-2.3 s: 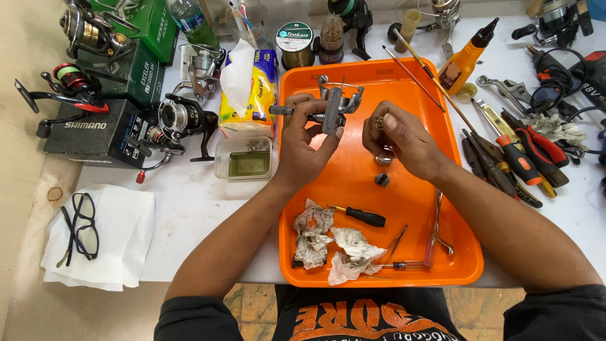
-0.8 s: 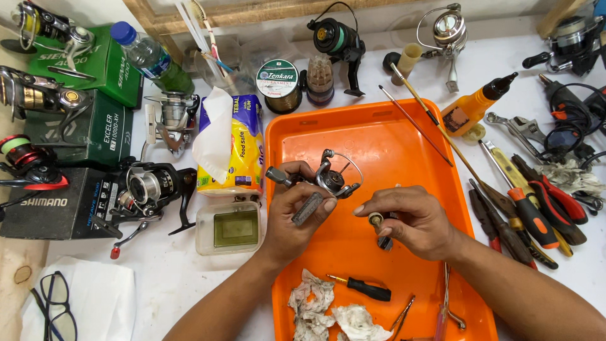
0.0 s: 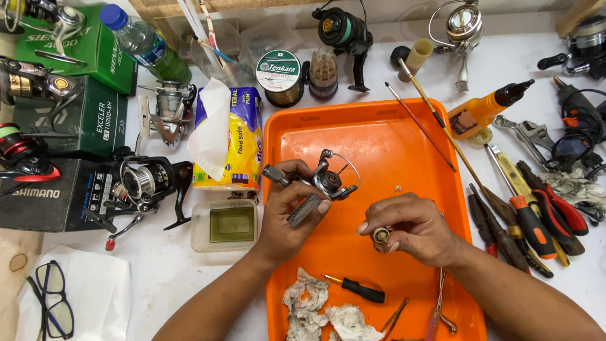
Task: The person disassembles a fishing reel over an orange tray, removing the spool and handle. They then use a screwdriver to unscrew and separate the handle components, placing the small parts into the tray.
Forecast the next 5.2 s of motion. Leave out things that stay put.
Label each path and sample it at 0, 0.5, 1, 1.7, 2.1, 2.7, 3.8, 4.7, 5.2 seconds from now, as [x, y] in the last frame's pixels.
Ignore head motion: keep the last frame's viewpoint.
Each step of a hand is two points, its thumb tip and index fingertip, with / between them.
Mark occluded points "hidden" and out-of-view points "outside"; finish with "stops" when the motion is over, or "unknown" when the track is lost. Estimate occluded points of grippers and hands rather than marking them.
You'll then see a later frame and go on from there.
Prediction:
grey spinning reel body: [327, 183] [326, 184] [321, 177] [339, 186] [370, 191] [368, 219] [401, 184] [397, 179] [397, 175]
reel crank handle with dark knob: [277, 175] [277, 174] [266, 168] [283, 182] [320, 214] [324, 230] [316, 225] [313, 214] [320, 206]
small grey screw cap: [381, 235] [380, 237] [361, 216] [345, 253] stops
left hand: [326, 203]/[324, 198] [326, 202]/[324, 199] [309, 199]/[310, 189] [342, 216]/[337, 191] [347, 228]/[369, 229] [337, 217]/[334, 195] [307, 208]/[322, 203] [313, 188]/[332, 187] [324, 203]/[336, 178]
right hand: [386, 243]/[362, 231] [386, 243]/[358, 235] [359, 224]/[356, 214] [361, 204]/[360, 197] [365, 202]/[365, 182] [357, 225]/[357, 196] [384, 193]/[391, 167] [375, 190]/[381, 165] [382, 184]/[383, 164]

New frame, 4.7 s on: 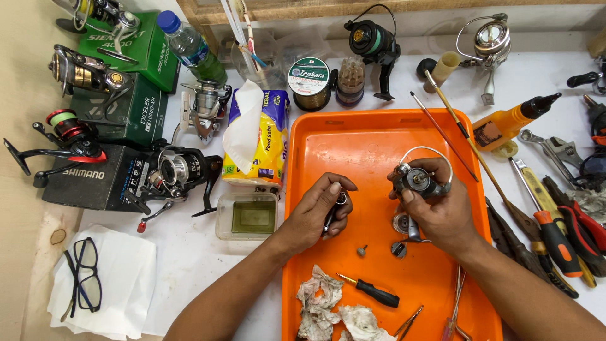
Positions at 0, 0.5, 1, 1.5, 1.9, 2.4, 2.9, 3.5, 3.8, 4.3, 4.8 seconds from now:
grey spinning reel body: [419, 182] [418, 178] [417, 179] [417, 181] [418, 190] [408, 212] [419, 213] [412, 203] [406, 207] [410, 202] [410, 195]
reel crank handle with dark knob: [333, 210] [341, 203] [337, 218] [357, 214] [352, 198] [341, 183] [346, 185] [353, 210] [357, 214] [352, 197] [337, 178]
left hand: [336, 185]/[353, 186] [345, 200]/[358, 177] [340, 200]/[359, 194] [344, 200]/[343, 189] [336, 183]/[330, 178] [324, 173]/[325, 172] [329, 173]/[331, 175] [358, 215]/[356, 201] [358, 218]/[358, 204] [349, 206]/[335, 196] [327, 184]/[310, 180]
right hand: [396, 191]/[403, 167] [403, 185]/[405, 167] [401, 185]/[405, 167] [402, 185]/[404, 168] [404, 201]/[397, 170] [417, 226]/[380, 211] [435, 229]/[390, 206] [419, 210]/[388, 190] [413, 216]/[383, 199] [416, 212]/[388, 191] [413, 207]/[389, 181]

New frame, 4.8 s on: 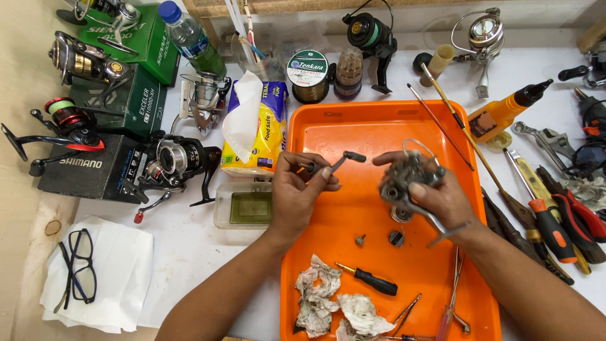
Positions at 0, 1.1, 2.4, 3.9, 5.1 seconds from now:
grey spinning reel body: [409, 180] [354, 156] stops
reel crank handle with dark knob: [337, 164] [314, 171] [372, 227] [347, 201] [351, 230]
black and orange screwdriver with gold collar: [370, 279] [370, 279] [370, 279] [363, 277] [414, 248]
left hand: [327, 170]/[310, 166] [328, 174]/[308, 167] [368, 222]/[379, 221] [346, 197]/[352, 193] [349, 231]/[359, 232]
right hand: [412, 191]/[388, 168] [366, 176]/[359, 148] [380, 225]/[386, 228] [367, 294]/[381, 270] [416, 260]/[411, 237]

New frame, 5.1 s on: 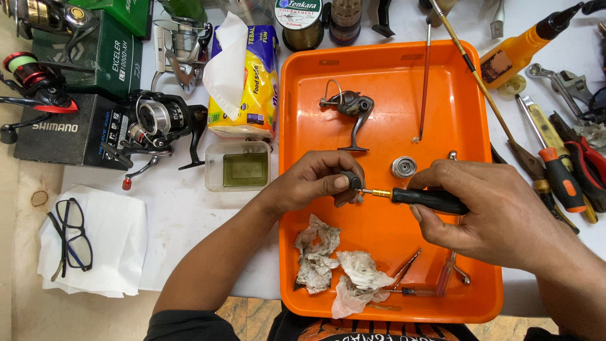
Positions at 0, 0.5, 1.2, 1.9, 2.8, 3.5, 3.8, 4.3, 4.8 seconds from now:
reel crank handle with dark knob: [348, 181] [349, 164] [351, 160] [351, 168] [344, 171] [349, 174] stops
black and orange screwdriver with gold collar: [417, 197] [422, 191] [384, 233] stops
long clear-handled screwdriver: [403, 291] [403, 291] [403, 291] [413, 301] [441, 185] [442, 192] [443, 195] [442, 192] [443, 189]
left hand: [347, 182]/[357, 184] [346, 166]/[357, 163] [350, 160]/[358, 158] [348, 167]/[359, 165] [345, 176]/[354, 166] [363, 183]/[368, 171] [366, 184]/[369, 170] [363, 181]/[368, 168] [363, 179]/[369, 168]
right hand: [418, 210]/[413, 187] [420, 199]/[418, 176] [403, 232]/[399, 212] [428, 306]/[435, 296] [457, 192]/[449, 177] [460, 201]/[450, 190] [461, 203]/[453, 191] [454, 206]/[451, 189] [448, 196]/[455, 184]

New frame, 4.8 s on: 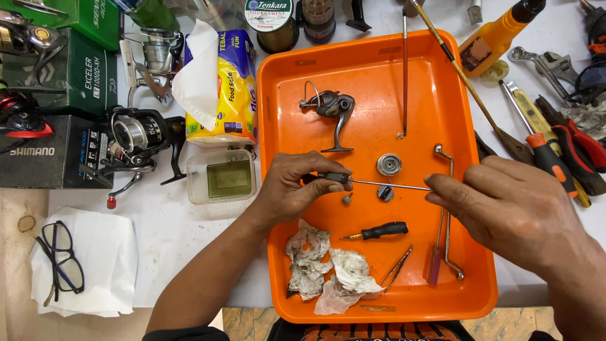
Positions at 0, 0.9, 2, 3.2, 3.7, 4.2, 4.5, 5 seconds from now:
reel crank handle with dark knob: [331, 177] [332, 173] [331, 173] [333, 177] [331, 180] [340, 185] [339, 186] [348, 186]
black and orange screwdriver with gold collar: [378, 230] [378, 230] [378, 230] [357, 220] [412, 190] [405, 200] [405, 201] [404, 205]
long clear-handled screwdriver: [424, 189] [425, 184] [425, 195] [383, 247] stops
left hand: [342, 184]/[348, 172] [342, 180]/[346, 170] [338, 180]/[344, 170] [330, 175]/[349, 175] [327, 179]/[344, 183] [337, 184]/[353, 189] [340, 185]/[354, 189] [353, 191]/[359, 186]
right hand: [430, 195]/[436, 183] [458, 197]/[438, 185] [454, 199]/[423, 187] [372, 215]/[372, 213] [412, 198]/[408, 181] [406, 211]/[399, 192] [405, 211]/[401, 191] [403, 217]/[397, 195]

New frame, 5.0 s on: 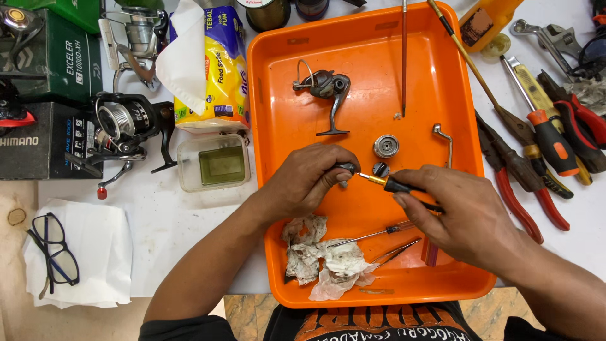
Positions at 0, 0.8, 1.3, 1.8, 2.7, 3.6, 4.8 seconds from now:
reel crank handle with dark knob: [344, 169] [328, 162] [330, 177] [335, 190] [342, 189] [339, 187] [461, 162]
black and orange screwdriver with gold collar: [401, 188] [404, 178] [403, 184] [398, 186] [464, 181] [437, 199] [507, 197]
left hand: [349, 174]/[355, 169] [335, 166]/[345, 158] [355, 191]/[355, 176] [361, 191]/[355, 192] [364, 190]/[365, 189] [363, 192]/[362, 188] [445, 160]/[443, 162]
right hand: [401, 200]/[395, 177] [408, 188]/[393, 161] [401, 190]/[393, 173] [395, 190]/[388, 172] [467, 187]/[447, 175] [445, 199]/[456, 200] [481, 209]/[481, 194]

